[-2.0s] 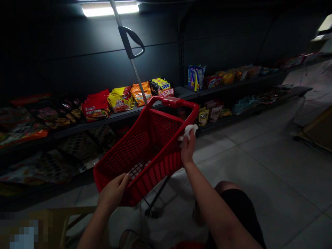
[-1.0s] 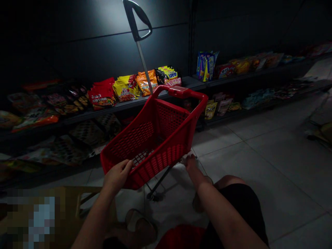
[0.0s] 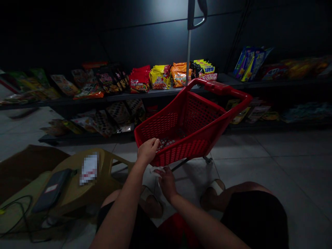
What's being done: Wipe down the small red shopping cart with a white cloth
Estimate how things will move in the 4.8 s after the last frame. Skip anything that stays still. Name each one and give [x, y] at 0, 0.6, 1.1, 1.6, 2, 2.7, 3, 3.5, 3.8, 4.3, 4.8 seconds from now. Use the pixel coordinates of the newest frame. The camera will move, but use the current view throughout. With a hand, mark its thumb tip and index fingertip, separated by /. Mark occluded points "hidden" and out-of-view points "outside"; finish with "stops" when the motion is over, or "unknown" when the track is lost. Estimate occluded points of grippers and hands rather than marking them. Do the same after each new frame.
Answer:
small red shopping cart: [184, 127] [182, 128] [177, 133] [182, 133] [184, 134] [177, 130] [176, 126] [176, 125] [177, 123] [178, 125] [178, 125]
white cloth: [157, 171] [183, 147] [212, 121] [196, 138] [230, 129] [241, 121] [203, 139] [212, 137] [212, 133] [206, 145] [198, 160]
left hand: [159, 140]/[160, 145] [160, 141]/[161, 147] [160, 143]/[160, 151] [172, 141]/[173, 147] [174, 145]/[172, 149] [161, 136]/[160, 142] [187, 129]/[186, 133] [184, 129]/[182, 134] [184, 129]/[181, 134] [184, 129]/[181, 134] [180, 131]/[178, 137]

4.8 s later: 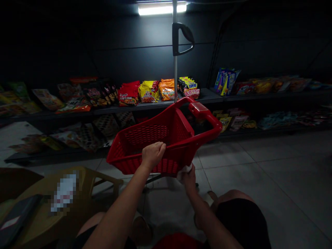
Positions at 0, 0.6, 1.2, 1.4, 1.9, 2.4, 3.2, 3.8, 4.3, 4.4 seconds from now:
small red shopping cart: [162, 138] [162, 144] [165, 149] [164, 147] [161, 144] [163, 149] [161, 154] [162, 149] [166, 148] [165, 147]
white cloth: [184, 172] [223, 155] [204, 160] [214, 142] [204, 145] [196, 120] [190, 125] [187, 130] [173, 152] [187, 125]
left hand: [164, 144]/[163, 149] [158, 149]/[155, 156] [153, 147]/[149, 156] [152, 145]/[150, 154] [168, 148]/[168, 155] [163, 153]/[164, 160] [159, 159]/[160, 166] [151, 152]/[152, 160] [146, 146]/[147, 154] [148, 145]/[149, 153]
right hand: [184, 170]/[189, 159] [221, 159]/[229, 151] [209, 163]/[196, 154] [214, 145]/[204, 138] [201, 138]/[191, 136] [190, 112]/[190, 104] [172, 119]/[174, 115] [185, 128]/[181, 131] [175, 154]/[180, 150] [188, 126]/[193, 128]

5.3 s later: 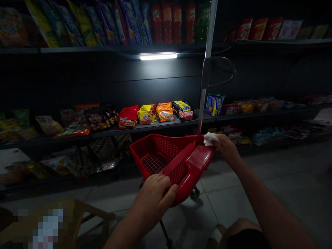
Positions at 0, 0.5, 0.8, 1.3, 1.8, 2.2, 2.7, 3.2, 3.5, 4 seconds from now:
small red shopping cart: [169, 165] [173, 164] [169, 168] [167, 171] [166, 172] [164, 174] [155, 179] [157, 178] [158, 177] [150, 183]
white cloth: [210, 139] [190, 181] [212, 148] [201, 160] [171, 164] [166, 168] [159, 177] [221, 146] [196, 156] [217, 174]
left hand: [176, 187]/[171, 199] [174, 182]/[172, 195] [163, 187]/[161, 200] [152, 195]/[155, 202] [143, 197]/[148, 203] [136, 196]/[141, 208] [115, 204]/[124, 217] [114, 207]/[121, 216] [116, 203]/[123, 215] [112, 207]/[116, 221]
right hand: [211, 142]/[208, 140] [190, 192]/[189, 184] [210, 152]/[209, 146] [198, 167]/[197, 156] [173, 162]/[175, 165] [166, 165]/[171, 168] [161, 178]/[161, 176] [219, 140]/[216, 138] [193, 154]/[192, 154] [206, 157]/[204, 159]

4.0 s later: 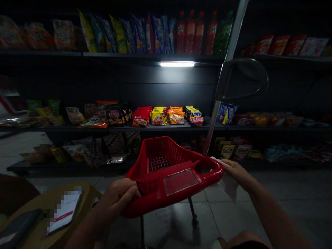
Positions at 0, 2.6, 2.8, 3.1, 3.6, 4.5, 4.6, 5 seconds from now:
small red shopping cart: [167, 174] [170, 166] [176, 165] [181, 167] [179, 169] stops
white cloth: [226, 178] [222, 158] [204, 182] [216, 180] [176, 202] [176, 205] [190, 199] [209, 185]
left hand: [137, 187]/[137, 200] [162, 178]/[153, 192] [169, 177]/[159, 190] [172, 174]/[166, 187] [163, 165]/[167, 166] [167, 168]/[170, 164] [167, 169]/[170, 165] [169, 171]/[171, 163]
right hand: [217, 161]/[214, 163] [222, 155]/[218, 151] [202, 185]/[203, 174] [216, 179]/[217, 171] [176, 202]/[176, 185] [177, 202]/[175, 192] [194, 193]/[189, 186] [208, 182]/[203, 173]

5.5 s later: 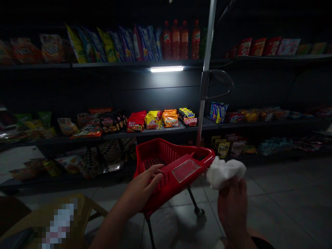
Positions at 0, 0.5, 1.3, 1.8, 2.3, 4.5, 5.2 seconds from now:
small red shopping cart: [169, 169] [166, 171] [162, 179] [165, 179] [168, 168] [173, 175] [171, 179]
white cloth: [199, 170] [199, 159] [202, 168] [201, 184] [192, 173] [214, 176] [211, 178]
left hand: [161, 174]/[163, 167] [155, 174]/[160, 172] [149, 182]/[156, 179] [146, 179]/[152, 176] [158, 166]/[164, 163] [147, 168]/[153, 170] [146, 169]/[152, 171]

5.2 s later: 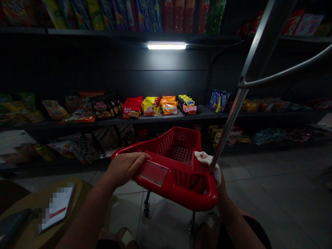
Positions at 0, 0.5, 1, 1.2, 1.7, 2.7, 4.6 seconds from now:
small red shopping cart: [170, 166] [171, 164] [167, 158] [168, 157] [172, 163] [175, 162] [171, 167]
white cloth: [211, 166] [209, 167] [193, 175] [175, 179] [156, 183] hidden hidden
left hand: [143, 156]/[150, 158] [141, 151]/[149, 153] [160, 191]/[159, 177] [176, 201]/[166, 178] [146, 189]/[150, 178] [122, 166]/[139, 159] [136, 164]/[142, 158]

